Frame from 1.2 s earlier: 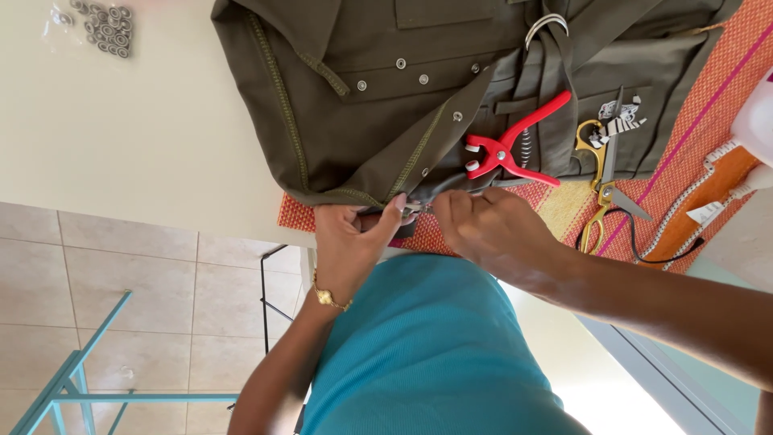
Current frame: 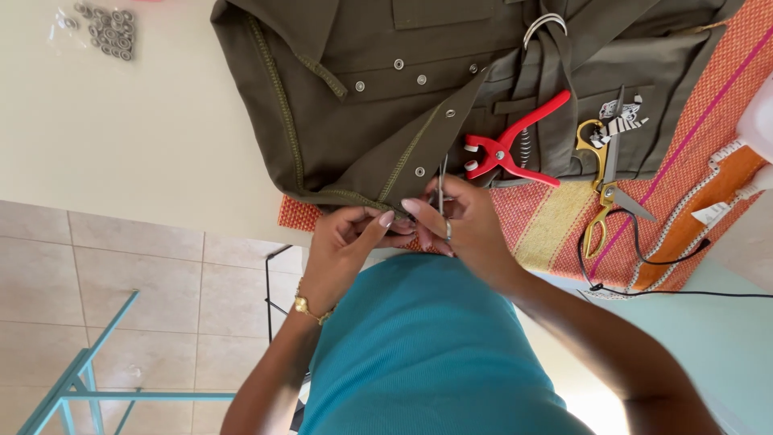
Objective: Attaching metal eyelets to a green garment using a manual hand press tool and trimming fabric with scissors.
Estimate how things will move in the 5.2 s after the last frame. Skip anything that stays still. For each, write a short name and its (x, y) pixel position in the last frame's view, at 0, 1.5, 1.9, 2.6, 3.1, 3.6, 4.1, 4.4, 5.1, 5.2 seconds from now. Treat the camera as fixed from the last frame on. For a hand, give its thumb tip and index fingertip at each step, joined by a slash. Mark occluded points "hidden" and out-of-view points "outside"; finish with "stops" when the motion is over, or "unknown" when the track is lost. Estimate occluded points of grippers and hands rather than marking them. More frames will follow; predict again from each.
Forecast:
small silver scissors: (442, 199) (443, 199) (455, 196) (558, 130) stops
small metal snap eyelet: (399, 64) (399, 64) (399, 64) (399, 64) (400, 66) (401, 143) (401, 218) (405, 220) (406, 216) (405, 214)
olive green garment: (447, 93) (449, 93) (452, 90) (458, 60) (465, 63) (456, 60) (444, 65) stops
left hand: (392, 215)/(402, 220) (404, 241)/(392, 241) (402, 202)/(402, 196) (395, 218)/(403, 216) (395, 222)/(401, 220) (389, 221)/(394, 220) (401, 223)/(400, 224) stops
right hand: (408, 203)/(415, 210) (415, 201)/(420, 216) (420, 206)/(427, 203) (557, 126)/(571, 77) (399, 74)/(400, 57) (403, 135)/(404, 145) (402, 219)/(403, 212) (404, 217)/(402, 211) (407, 213)/(410, 202) (412, 212)/(412, 201)

